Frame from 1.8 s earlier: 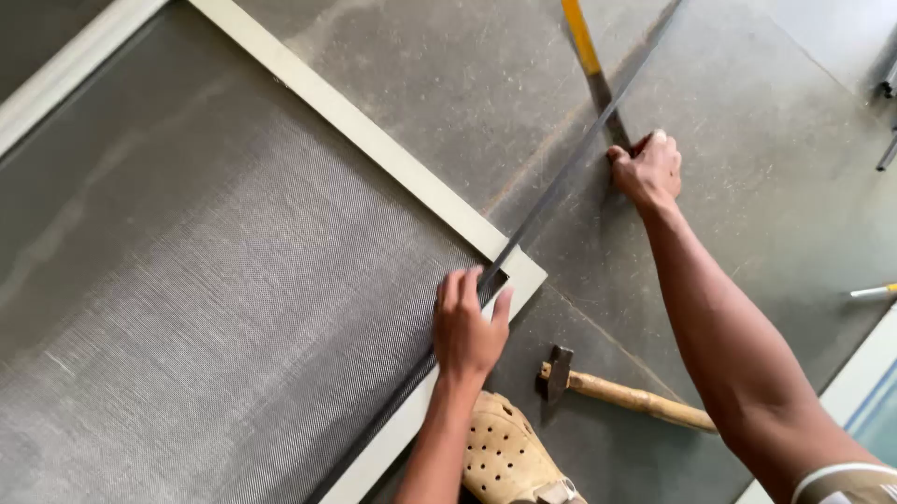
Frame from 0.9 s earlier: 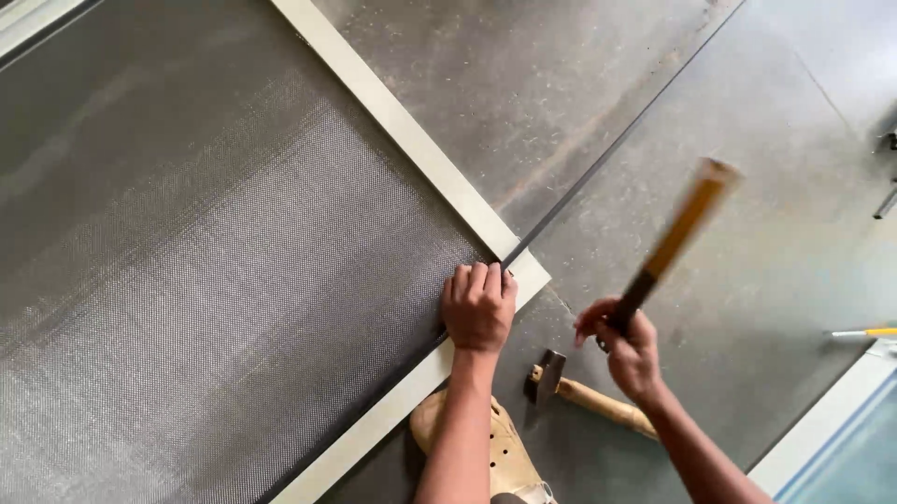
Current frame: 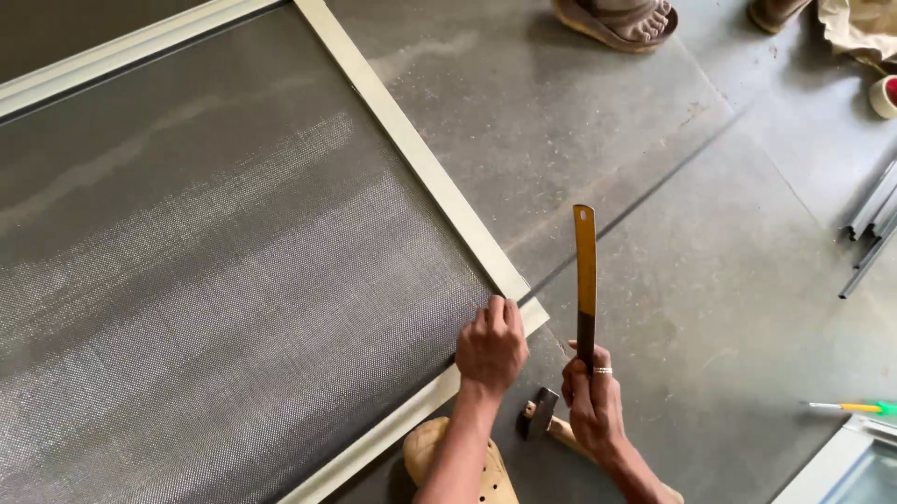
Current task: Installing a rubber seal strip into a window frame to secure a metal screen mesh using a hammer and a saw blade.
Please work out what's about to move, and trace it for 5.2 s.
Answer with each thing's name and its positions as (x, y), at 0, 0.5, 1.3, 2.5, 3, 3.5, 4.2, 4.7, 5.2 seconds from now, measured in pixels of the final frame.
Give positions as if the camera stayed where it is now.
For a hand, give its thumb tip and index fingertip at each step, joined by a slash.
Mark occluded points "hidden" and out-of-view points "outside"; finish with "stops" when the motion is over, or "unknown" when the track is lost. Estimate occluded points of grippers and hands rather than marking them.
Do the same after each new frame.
yellow and grey hacksaw blade: (586, 309) (483, 303) (442, 321) hidden (560, 344) (522, 351) (522, 340) (472, 341) (445, 361)
long dark rubber seal strip: (446, 364) (384, 397) (360, 414) (352, 476) (417, 413) (419, 405) (426, 396) (361, 406) (345, 421)
left hand: (511, 307)/(503, 303) (475, 323)/(465, 340) (444, 336)/(434, 360) (551, 328)/(538, 317) (477, 347)/(476, 347) (500, 340)/(486, 346) (501, 335)/(494, 344) (461, 337)/(452, 360) (423, 340)/(423, 345)
right hand: (577, 361)/(572, 342) (513, 375)/(520, 374) (487, 383)/(493, 378) (470, 430)/(460, 414) (570, 393)/(565, 391) (547, 399)/(545, 393) (542, 392)/(544, 387) (512, 399)/(520, 406) (491, 416)/(492, 411)

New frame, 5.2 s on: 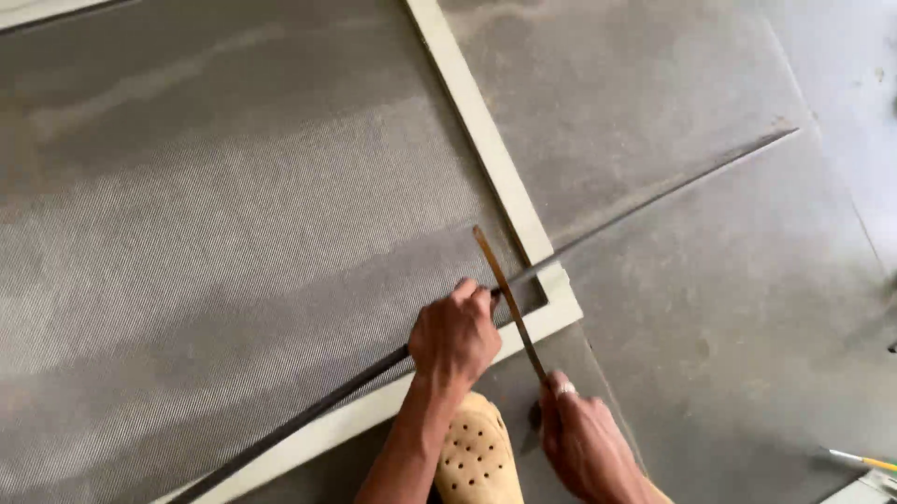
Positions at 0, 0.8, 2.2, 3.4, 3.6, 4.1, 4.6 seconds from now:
yellow and grey hacksaw blade: (514, 314) (502, 243) (675, 301) (592, 263) stops
long dark rubber seal strip: (390, 361) (351, 323) (71, 470) (353, 466) (353, 472) (393, 485) (413, 472)
short dark rubber strip offcut: hidden hidden (798, 245) (631, 241) stops
left hand: (479, 293)/(476, 299) (485, 277)/(473, 289) (360, 412)/(311, 444) (332, 481)/(332, 456) (327, 471)/(325, 468) (364, 488)/(364, 487) (397, 488)/(385, 480)
right hand: (541, 377)/(539, 374) (521, 324)/(527, 325) (629, 350)/(641, 357) (576, 321)/(552, 314) (578, 323)/(550, 314) (586, 322)/(553, 315) (568, 337)/(542, 330)

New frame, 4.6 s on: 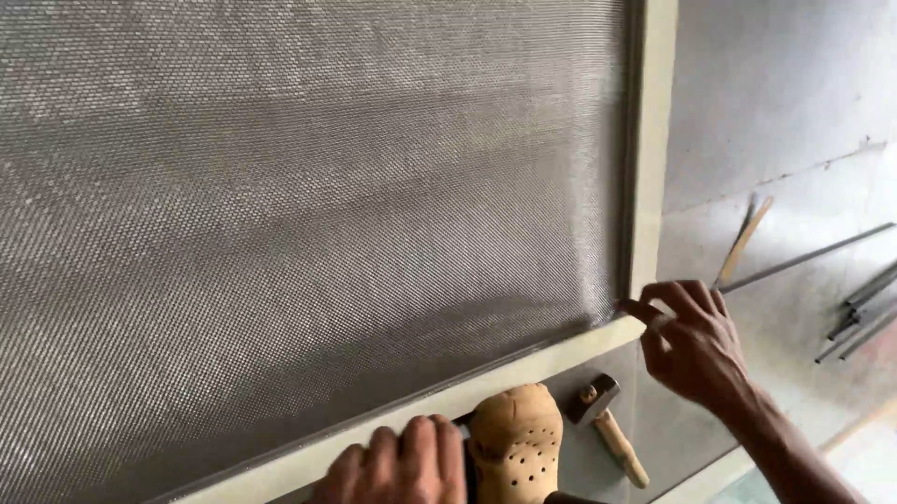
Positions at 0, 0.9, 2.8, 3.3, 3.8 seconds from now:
yellow and grey hacksaw blade: (723, 277) (723, 277) (566, 216) (625, 186) (600, 201)
long dark rubber seal strip: (462, 424) (420, 411) hidden hidden outside
left hand: (440, 436)/(426, 424) (419, 438)/(394, 415) unknown
right hand: (648, 328)/(619, 311) (670, 305)/(678, 291) (537, 301)/(564, 306) (577, 285)/(581, 277) (565, 291)/(573, 285)

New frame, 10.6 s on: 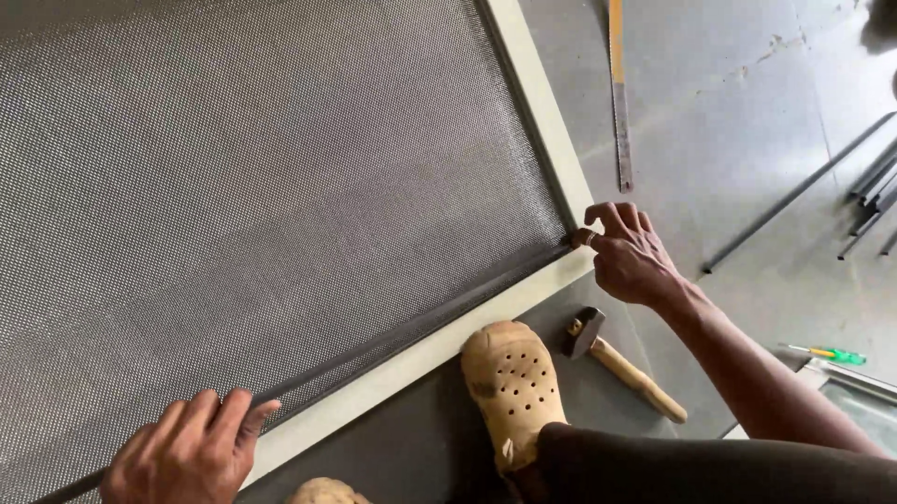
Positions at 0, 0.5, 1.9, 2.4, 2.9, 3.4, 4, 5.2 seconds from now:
long dark rubber seal strip: (273, 396) (279, 390) (293, 374) (274, 368) (299, 354) (263, 375) (262, 396) (294, 388)
left hand: (270, 412)/(237, 394) (278, 407)/(245, 390) (277, 380)/(266, 376) (259, 381)/(254, 357) (304, 363)/(291, 345) (285, 461)/(264, 411) (240, 416)/(242, 392) (549, 305)/(543, 268)
right hand: (608, 257)/(573, 238) (596, 245)/(579, 227) (581, 288)/(576, 244) (589, 286)/(569, 250) (577, 290)/(564, 250) (590, 289)/(608, 240) (576, 301)/(577, 240) (565, 296)/(562, 267)

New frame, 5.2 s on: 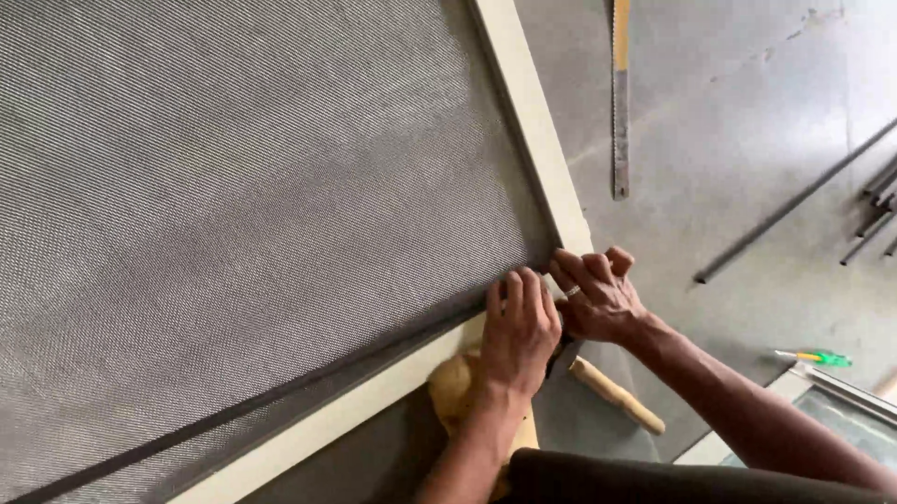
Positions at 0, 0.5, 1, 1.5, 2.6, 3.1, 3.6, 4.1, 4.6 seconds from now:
long dark rubber seal strip: (259, 400) (237, 420) (207, 429) (197, 448) (100, 419) (93, 455) (63, 422) (46, 458) (24, 462)
left hand: (535, 311)/(528, 271) (537, 311)/(525, 278) (502, 326)/(484, 288) (502, 330)/(486, 305) (432, 312)/(408, 272) (420, 317)/(413, 280) (417, 308)/(385, 268) (405, 306)/(391, 270) (407, 302)/(391, 266)
right hand: (554, 299)/(551, 270) (546, 306)/(540, 273) (522, 324)/(509, 284) (512, 323)/(501, 289) (467, 297)/(445, 257) (467, 304)/(449, 267) (458, 290)/(444, 239) (439, 297)/(423, 264) (453, 288)/(430, 251)

